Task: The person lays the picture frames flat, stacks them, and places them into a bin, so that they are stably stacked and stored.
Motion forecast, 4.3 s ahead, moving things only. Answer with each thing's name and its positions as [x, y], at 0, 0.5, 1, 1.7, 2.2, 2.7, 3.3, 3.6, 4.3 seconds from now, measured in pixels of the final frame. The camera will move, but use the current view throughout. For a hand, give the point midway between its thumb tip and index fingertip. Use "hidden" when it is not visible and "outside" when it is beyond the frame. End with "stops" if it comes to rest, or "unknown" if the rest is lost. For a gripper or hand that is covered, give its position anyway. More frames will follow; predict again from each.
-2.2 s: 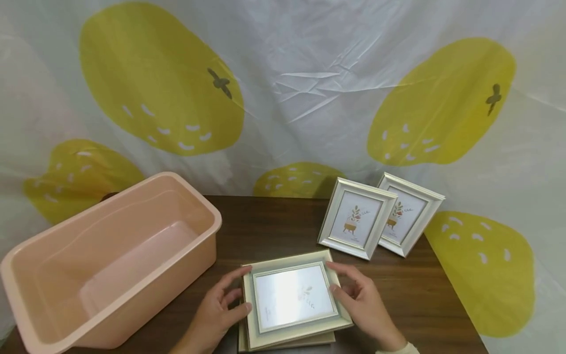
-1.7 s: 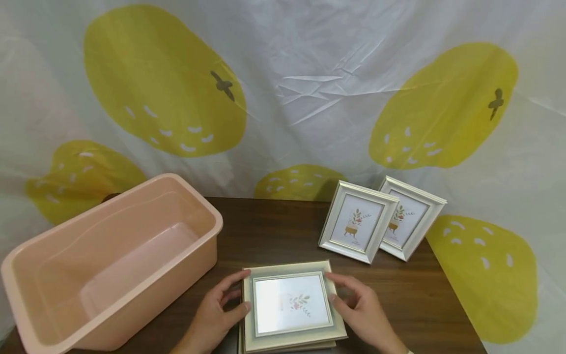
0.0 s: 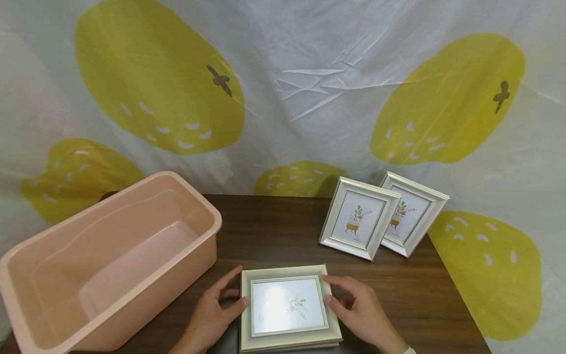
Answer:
right hand: [324, 282] [328, 281] [335, 269] [367, 232] [386, 205] [387, 195] [379, 202] [377, 205] [380, 210]

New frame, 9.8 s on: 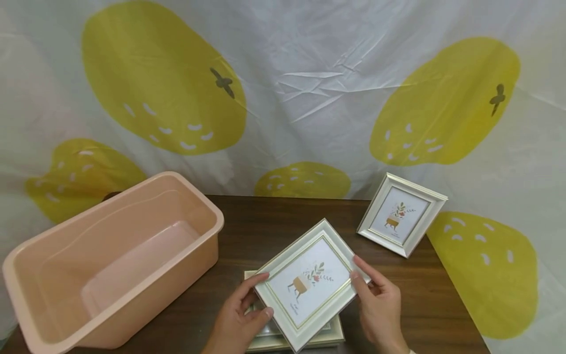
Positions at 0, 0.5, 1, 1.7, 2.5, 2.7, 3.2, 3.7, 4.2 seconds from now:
white picture frame with floral print: [310, 281] [307, 286] [302, 295] [299, 299] [291, 301] stops
left hand: [276, 285] [271, 285] [267, 286] [261, 280] [252, 274] stops
right hand: [352, 260] [346, 268] [342, 272] [337, 277] [331, 279] [330, 278] [329, 278] [329, 276] [338, 262]

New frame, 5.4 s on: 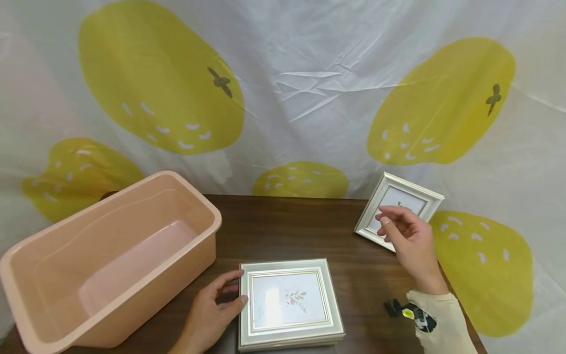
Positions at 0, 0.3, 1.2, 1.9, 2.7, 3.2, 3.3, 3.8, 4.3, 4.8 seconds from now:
white picture frame with floral print: [396, 211] [396, 211] [396, 211] [397, 215] [393, 218] [390, 220] [391, 221] [386, 220] [383, 223] [381, 227]
right hand: [379, 212] [391, 197] [420, 179] [413, 191] [407, 202] [406, 207] [407, 206] [410, 205] [413, 208] [413, 214]

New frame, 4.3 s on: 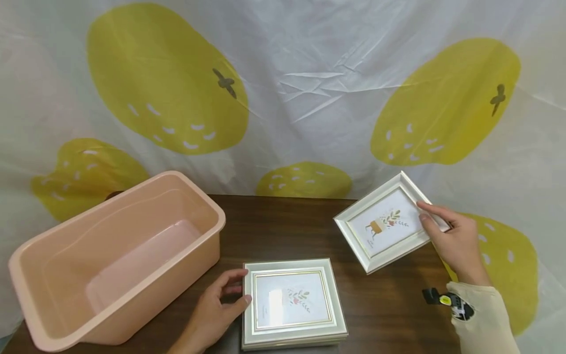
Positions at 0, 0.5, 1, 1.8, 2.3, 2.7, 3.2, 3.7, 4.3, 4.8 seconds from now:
white picture frame with floral print: [386, 223] [384, 227] [364, 242] [336, 268] [328, 278] [325, 277] [319, 273] [315, 271] [311, 271] [304, 274]
left hand: [256, 277] [255, 273] [261, 260] [286, 244] [290, 252] [287, 256] [276, 262] [271, 269] [272, 272] [271, 277]
right hand: [416, 208] [416, 214] [398, 223] [373, 239] [365, 244] [360, 242] [355, 242] [351, 244] [348, 245] [344, 253]

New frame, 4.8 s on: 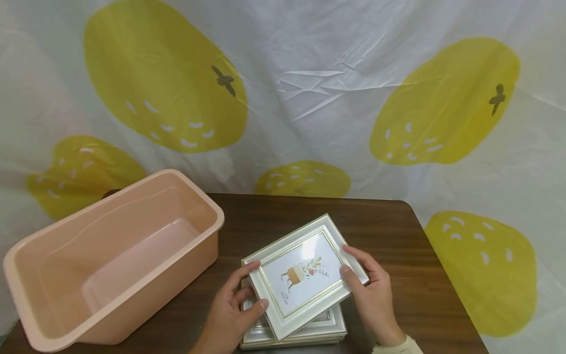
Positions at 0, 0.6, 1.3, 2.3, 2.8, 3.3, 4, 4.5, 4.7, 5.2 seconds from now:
white picture frame with floral print: [302, 273] [298, 285] [292, 295] [292, 298] [292, 298] [293, 297] [292, 298] [297, 293] [298, 291] [297, 288]
left hand: [270, 276] [262, 279] [253, 273] [255, 277] [252, 275] [252, 274] [253, 277] [253, 272] stops
right hand: [343, 253] [339, 259] [333, 277] [332, 282] [334, 274] [334, 273] [332, 278] [336, 274] [339, 272] [340, 267]

